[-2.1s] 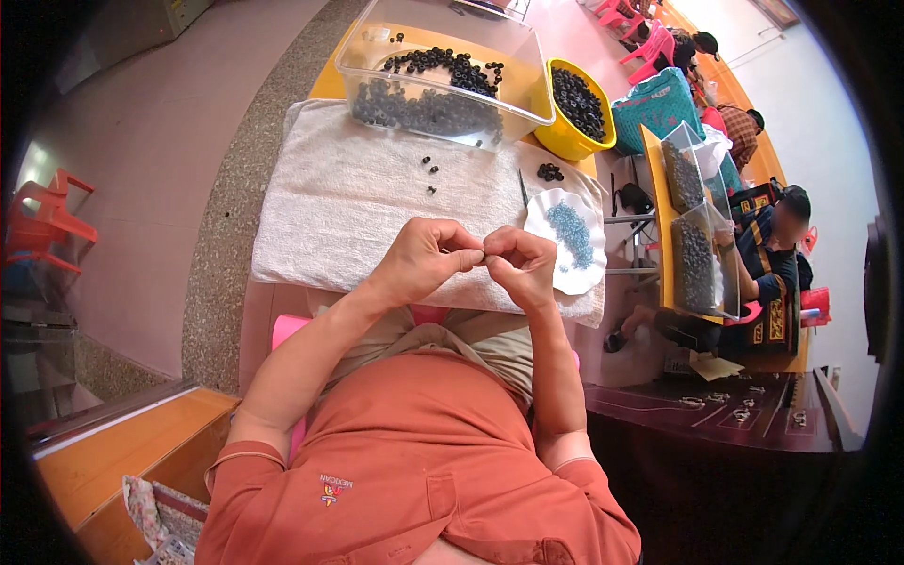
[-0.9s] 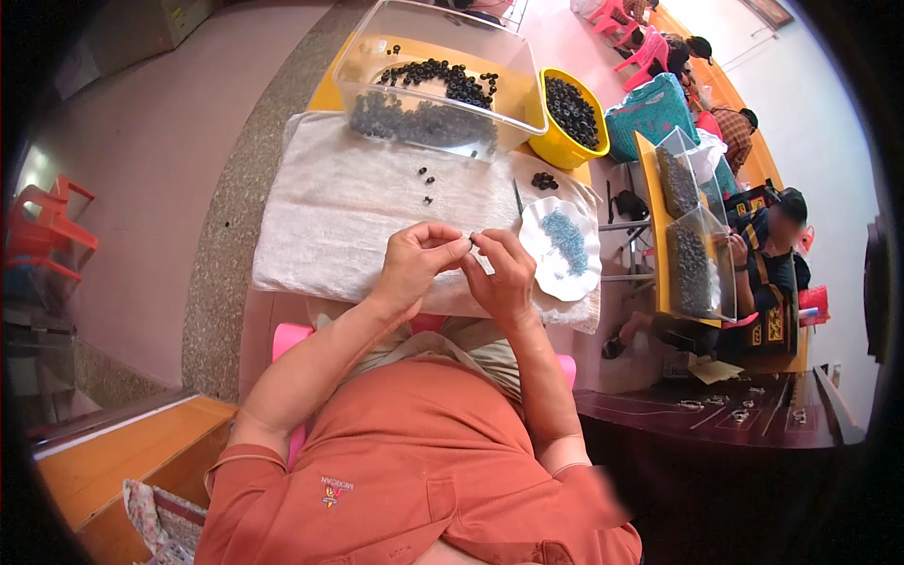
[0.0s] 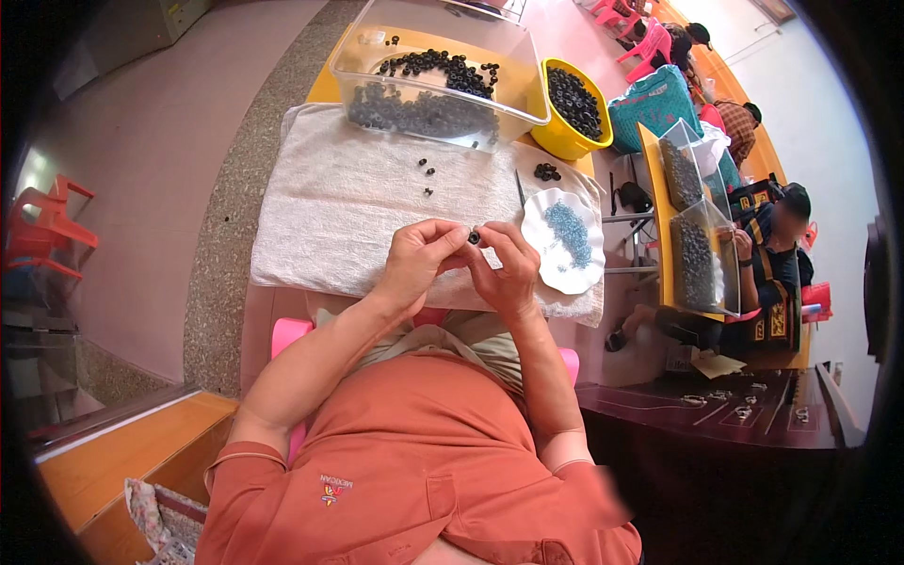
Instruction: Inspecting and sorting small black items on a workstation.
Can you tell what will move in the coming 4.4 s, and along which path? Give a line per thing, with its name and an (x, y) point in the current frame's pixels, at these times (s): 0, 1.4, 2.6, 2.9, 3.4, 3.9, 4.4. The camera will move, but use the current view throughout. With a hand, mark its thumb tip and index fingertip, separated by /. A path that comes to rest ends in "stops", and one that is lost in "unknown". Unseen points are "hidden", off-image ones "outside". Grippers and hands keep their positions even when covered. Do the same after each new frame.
small black round cap: (472, 237) (470, 237) hidden hidden hidden hidden (445, 217)
left hand: (461, 230)/(469, 234) (465, 239)/(467, 233) (450, 238)/(451, 234) (446, 245)/(446, 239) (437, 229)/(435, 222) (436, 225)/(436, 220) (439, 215)/(441, 210)
right hand: (470, 245)/(480, 231) (472, 250)/(474, 234) (473, 238)/(471, 236) (473, 236)/(472, 232) (479, 238)/(479, 231) (466, 257)/(465, 249) (476, 249)/(474, 238)

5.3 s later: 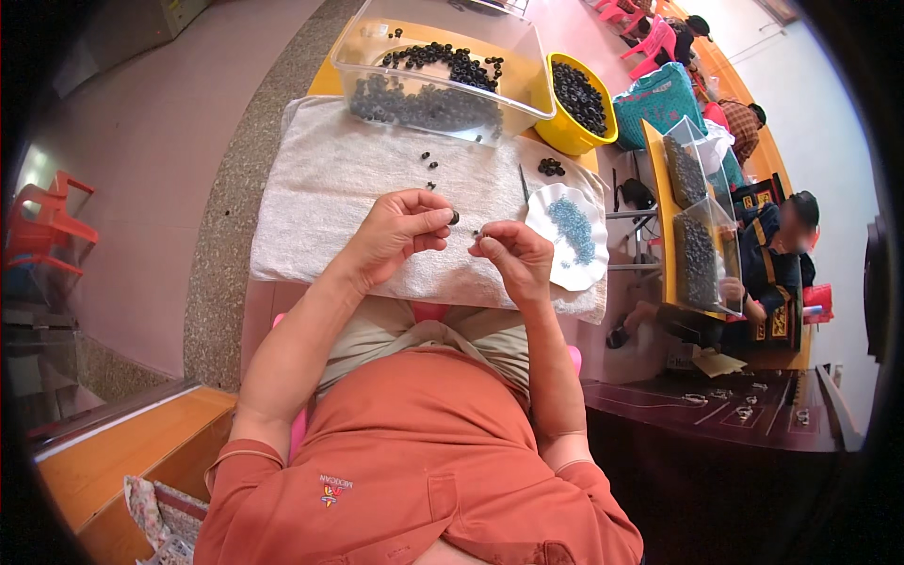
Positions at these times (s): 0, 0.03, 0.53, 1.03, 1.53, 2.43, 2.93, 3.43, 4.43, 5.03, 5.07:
small black round cap: (455, 218) (456, 218) (468, 234) (471, 240) (463, 225) (463, 220) (464, 226) (468, 230) (472, 238) stops
small black insert with metal tip: (476, 234) (476, 235) (477, 235) (475, 234) (466, 219) (481, 224) (488, 227) (484, 228) (476, 237) stops
left hand: (445, 212)/(448, 209) (446, 213)/(449, 210) (457, 228)/(462, 226) (464, 237)/(467, 234) (456, 221)/(462, 217) (452, 216)/(459, 212) (456, 222)/(461, 218) (460, 227)/(463, 222) (467, 236)/(470, 230) stops

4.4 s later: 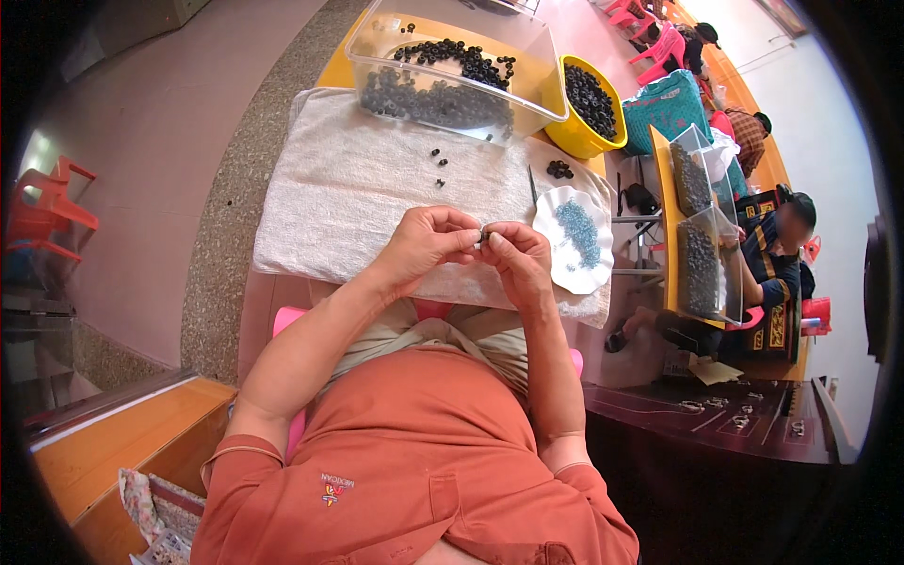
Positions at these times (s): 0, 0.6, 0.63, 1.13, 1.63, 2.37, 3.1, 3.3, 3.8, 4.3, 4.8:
right hand: (496, 237)/(489, 229) (490, 238)/(483, 231) (489, 238)/(482, 230) (478, 241)/(485, 222) (480, 243)/(490, 224) (479, 245)/(486, 229) (489, 248)/(488, 238) (490, 252)/(489, 243) (490, 253)/(488, 247) (486, 247)/(484, 240) (482, 242)/(479, 232)

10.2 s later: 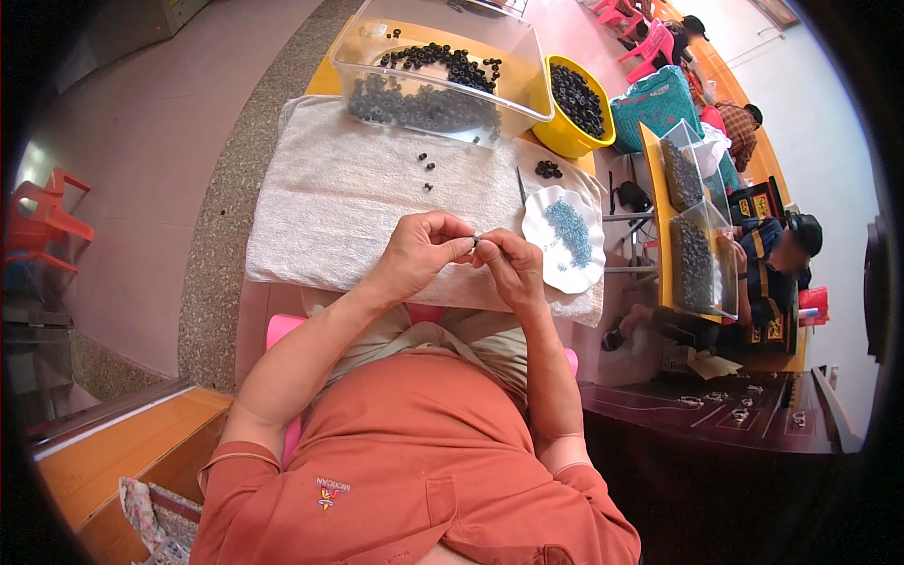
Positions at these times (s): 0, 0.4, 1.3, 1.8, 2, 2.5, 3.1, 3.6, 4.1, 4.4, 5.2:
right hand: (481, 243)/(476, 246) (484, 246)/(478, 255) (480, 247)/(477, 234) (478, 246)/(475, 236) (475, 246)/(477, 233) (472, 249)/(483, 229) (475, 251)/(481, 240) (471, 249)/(479, 229) (478, 248)/(475, 233) (481, 253)/(479, 246) (480, 258)/(478, 252)

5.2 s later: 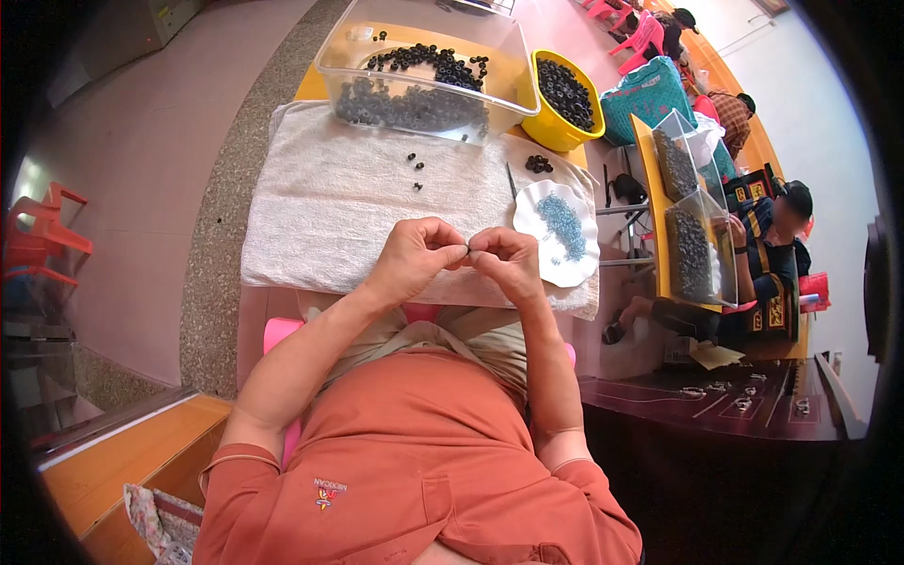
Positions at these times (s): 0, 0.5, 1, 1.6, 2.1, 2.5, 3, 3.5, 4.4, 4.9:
small black round cap: (468, 249) (466, 249) (465, 251) (466, 253) (460, 243) hidden hidden hidden (453, 231) (449, 226)
small black insert with metal tip: (469, 249) (467, 249) (466, 251) (467, 253) (461, 243) hidden hidden hidden (465, 228) (469, 229)
left hand: (462, 250)/(462, 248) (461, 251)/(462, 247) (460, 252)/(462, 248) (459, 254)/(463, 250) (454, 244)/(457, 238) (460, 242)/(458, 235) (455, 237)/(453, 234) (453, 236)/(453, 235) (448, 225)/(452, 230) (444, 225)/(451, 223)
right hand: (472, 255)/(470, 249) (471, 256)/(466, 249) (470, 256)/(467, 252) (470, 255)/(471, 255) (465, 250)/(458, 237) (468, 248)/(461, 241) (457, 244)/(460, 240) (457, 244)/(458, 237) (465, 236)/(464, 227) (470, 236)/(468, 226)

